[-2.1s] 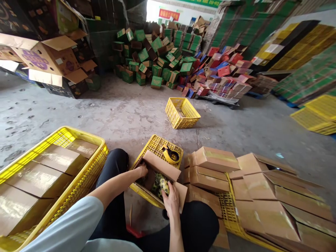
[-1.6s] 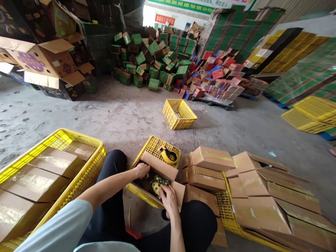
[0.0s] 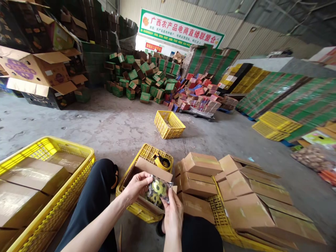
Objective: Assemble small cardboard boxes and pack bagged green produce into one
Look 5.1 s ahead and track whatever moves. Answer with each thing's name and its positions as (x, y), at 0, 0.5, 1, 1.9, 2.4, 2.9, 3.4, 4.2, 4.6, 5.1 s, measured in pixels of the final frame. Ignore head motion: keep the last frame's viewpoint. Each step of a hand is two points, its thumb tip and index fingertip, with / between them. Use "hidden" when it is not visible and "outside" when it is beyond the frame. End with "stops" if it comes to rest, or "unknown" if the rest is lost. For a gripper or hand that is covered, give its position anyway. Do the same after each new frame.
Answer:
yellow-green fruit in dotted plastic bag: (159, 189) (158, 188) (155, 183) (158, 185) (154, 186) (151, 195) (155, 190) (155, 190) (161, 183) (149, 181)
left hand: (152, 178)/(151, 179) (152, 179)/(154, 180) (150, 174)/(151, 174) (153, 183)/(153, 176) (152, 182)/(151, 168) (153, 183)/(156, 178) (152, 180)/(157, 175) (151, 173)/(158, 178) (150, 178)/(152, 177) (149, 171)/(150, 167)
right hand: (171, 187)/(166, 184) (167, 189)/(165, 185) (165, 191)/(164, 183) (160, 192)/(170, 181) (160, 192)/(162, 182) (160, 186)/(158, 179) (166, 183)/(163, 184) (168, 186)/(165, 184) (172, 185)/(170, 183) (154, 194)/(151, 188)

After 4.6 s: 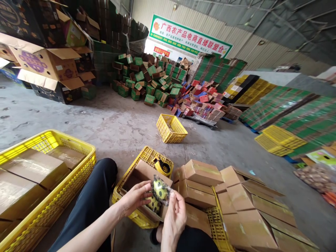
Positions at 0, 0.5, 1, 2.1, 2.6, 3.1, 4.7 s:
yellow-green fruit in dotted plastic bag: (161, 190) (149, 186) (150, 196) (155, 193) (155, 194) (157, 195) (155, 200)
left hand: (151, 183)/(153, 182) (150, 176)/(152, 171) (151, 183)/(155, 174) (152, 178)/(158, 183) (153, 175)/(158, 183) (153, 174)/(159, 183) (145, 177)/(145, 175)
right hand: (173, 193)/(171, 191) (154, 201)/(151, 194) (163, 194)/(160, 187) (166, 192)/(165, 194) (166, 193)/(164, 192) (170, 194)/(167, 195) (158, 195)/(159, 193)

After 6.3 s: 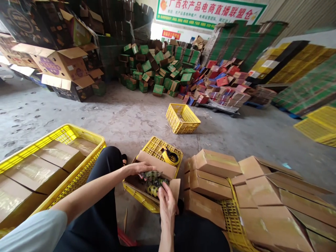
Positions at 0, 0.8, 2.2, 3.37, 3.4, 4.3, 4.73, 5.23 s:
yellow-green fruit in dotted plastic bag: (155, 189) hidden hidden hidden hidden (147, 188) stops
small green fruit in dotted plastic bag: (150, 176) (158, 182) (155, 167) (164, 175) (164, 175) (163, 179) (163, 178) (157, 171)
left hand: (158, 169)/(154, 177) (154, 165)/(153, 176) (152, 165)/(155, 166) (151, 171)/(152, 177) (151, 170)/(151, 177) (151, 167)/(155, 171) (157, 180)/(164, 176) (154, 171)/(159, 169)
right hand: (161, 187)/(163, 181) (167, 179)/(168, 177) (145, 184)/(144, 176) (177, 183)/(175, 186) (177, 183)/(175, 186) (171, 179)/(172, 177) (171, 179)/(170, 179) (173, 180)/(175, 176)

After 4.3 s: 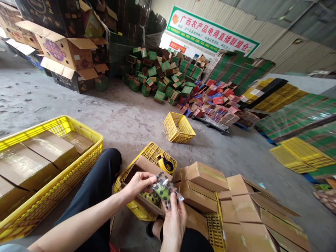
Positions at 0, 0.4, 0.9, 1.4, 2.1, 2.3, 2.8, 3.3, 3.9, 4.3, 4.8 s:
small green fruit in dotted plastic bag: (165, 190) (166, 189) (161, 181) (163, 182) (165, 186) (163, 186) (159, 192) (157, 187) (156, 191) stops
left hand: (157, 178)/(158, 180) (164, 192)/(167, 187) (161, 182)/(162, 180) (161, 178)/(166, 181) (160, 180)/(164, 183) (160, 180)/(164, 185) (159, 179)/(161, 182) (155, 170)/(156, 176) (154, 169)/(156, 171) (155, 171)/(151, 179) (153, 167)/(147, 178)

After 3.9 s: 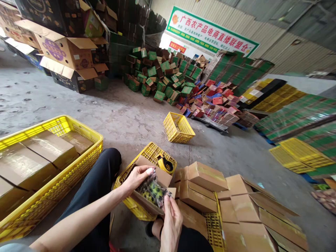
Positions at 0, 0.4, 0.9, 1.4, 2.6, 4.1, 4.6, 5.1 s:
left hand: (154, 169)/(155, 171) (155, 170)/(150, 179) (152, 167)/(147, 178) (150, 165)/(152, 169) (157, 191)/(159, 181) (154, 172)/(155, 171) (157, 181)/(158, 178) (158, 177)/(155, 179)
right hand: (166, 195)/(163, 193) (166, 194)/(165, 188) (170, 195)/(166, 191) (175, 195)/(173, 193) (170, 193)/(167, 190) (165, 196)/(167, 188) (170, 195)/(167, 194) (170, 195)/(164, 198)

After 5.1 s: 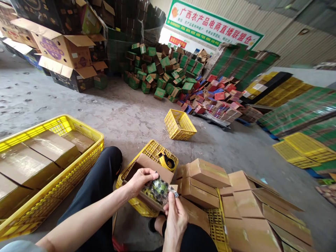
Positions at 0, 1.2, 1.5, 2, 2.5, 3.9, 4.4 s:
small green fruit in dotted plastic bag: (160, 188) (159, 179) (158, 179) (164, 192) (165, 188) (160, 186) (154, 180)
left hand: (160, 174)/(157, 176) (159, 181)/(162, 172) (159, 186)/(161, 175) (154, 190)/(167, 184) (158, 184)/(158, 168) (156, 176)/(155, 171) (154, 178)/(152, 167)
right hand: (171, 192)/(166, 195) (167, 196)/(171, 185) (166, 195)/(170, 185) (175, 191)/(173, 182) (175, 194)/(174, 192) (162, 191)/(175, 181) (165, 192)/(169, 183)

